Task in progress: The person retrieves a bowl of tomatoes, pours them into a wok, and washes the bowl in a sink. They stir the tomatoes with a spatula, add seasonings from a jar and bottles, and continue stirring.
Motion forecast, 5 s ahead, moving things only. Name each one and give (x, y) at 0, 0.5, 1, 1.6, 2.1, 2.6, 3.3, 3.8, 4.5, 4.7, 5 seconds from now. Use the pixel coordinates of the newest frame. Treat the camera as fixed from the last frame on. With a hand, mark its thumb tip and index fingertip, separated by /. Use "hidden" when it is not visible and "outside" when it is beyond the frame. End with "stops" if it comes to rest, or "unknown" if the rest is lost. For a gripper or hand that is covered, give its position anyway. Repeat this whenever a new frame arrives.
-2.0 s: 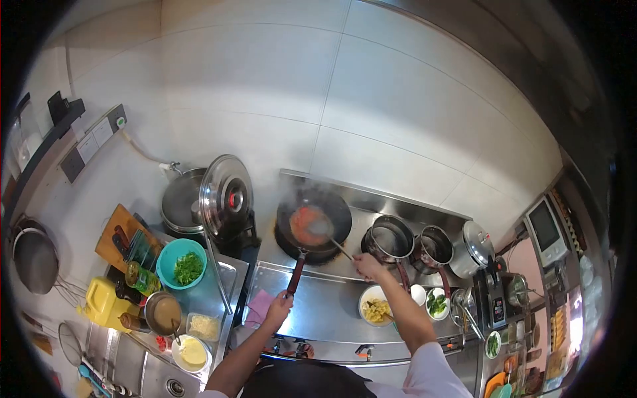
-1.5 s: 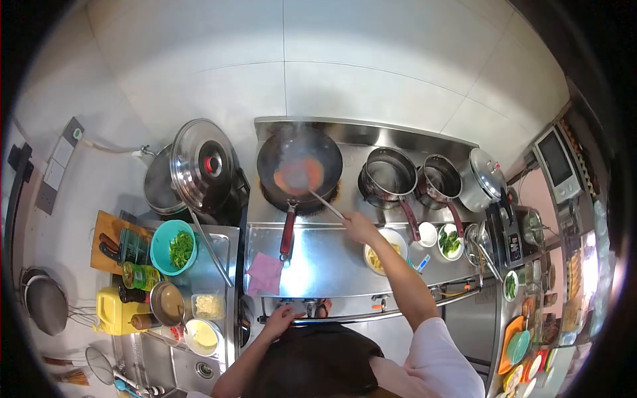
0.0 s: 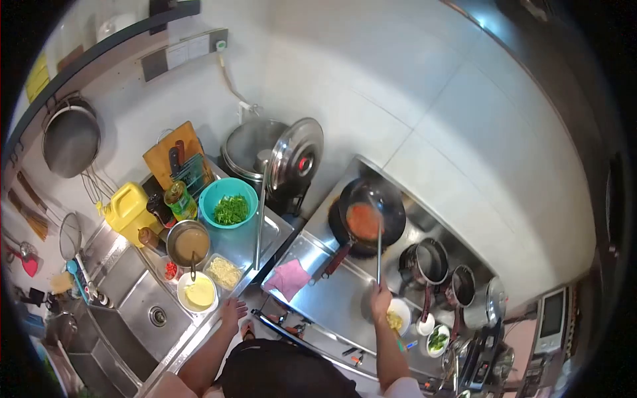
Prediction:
long metal spatula: (379, 254) (389, 262) (329, 287) (235, 306) (242, 310) (247, 309) (327, 283) (402, 237) (399, 236) (402, 226) (394, 245)
left hand: (235, 299)/(237, 300) (231, 285)/(232, 289) (236, 310)/(238, 311) (194, 309)/(189, 311) (196, 312)/(191, 314) (200, 311)/(195, 313) (201, 318)/(207, 321) (240, 315)/(241, 316) (245, 318)/(245, 318) (246, 318)/(246, 319) (246, 311)/(247, 313)
right hand: (380, 284)/(385, 274) (384, 294)/(385, 290) (350, 321)/(347, 317) (276, 338)/(276, 327) (280, 339)/(280, 329) (287, 340)/(287, 331) (348, 329)/(340, 323) (403, 281)/(408, 270) (415, 250)/(414, 253) (413, 244)/(413, 244) (407, 262)/(407, 263)

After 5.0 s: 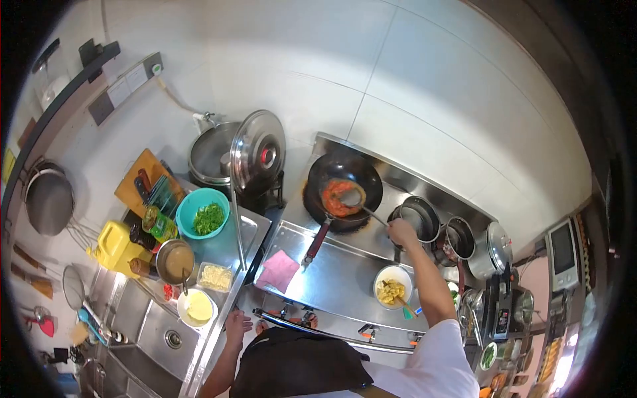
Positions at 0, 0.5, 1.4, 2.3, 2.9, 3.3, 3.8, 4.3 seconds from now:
long metal spatula: (371, 213) (364, 202) (358, 217) (396, 229) (383, 226) (362, 216) (353, 221) (348, 224)
brown seasoning squeeze bottle: (143, 269) (143, 269) (127, 274) (318, 198) (322, 200) (264, 225) (117, 282) (134, 270)
left hand: (241, 312)/(244, 314) (173, 311)/(178, 308) (135, 270)/(119, 267) (324, 212)/(317, 196) (329, 212)/(314, 196) (280, 231)/(254, 214) (123, 273)/(107, 280) (140, 265)/(124, 268)
right hand: (389, 228)/(390, 228) (386, 237)/(386, 230) (370, 246)/(371, 242) (400, 266)/(402, 259) (391, 261)/(392, 255) (371, 243)/(372, 240) (364, 250)/(365, 250) (358, 256)/(365, 254)

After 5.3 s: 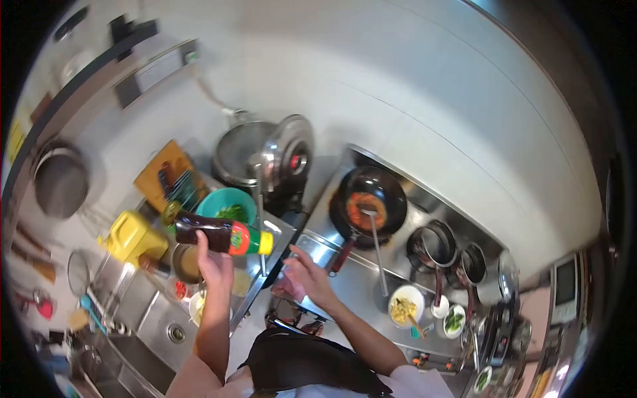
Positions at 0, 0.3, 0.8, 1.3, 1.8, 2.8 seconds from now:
long metal spatula: (377, 249) (377, 249) (405, 238) (398, 238) (392, 242) (375, 249)
dark sauce bottle with yellow cap: (221, 236) (319, 239) (389, 180) (384, 164) (293, 212) (161, 237)
left hand: (197, 234)/(204, 221) (312, 231)/(312, 222) (396, 182)/(390, 169) (390, 162)/(380, 152) (282, 206)/(278, 197) (181, 241)/(165, 241)
right hand: (300, 264)/(298, 253) (359, 254)/(344, 255) (391, 272)/(395, 266) (389, 269)/(392, 261) (343, 231)/(325, 234) (385, 288)/(385, 282)

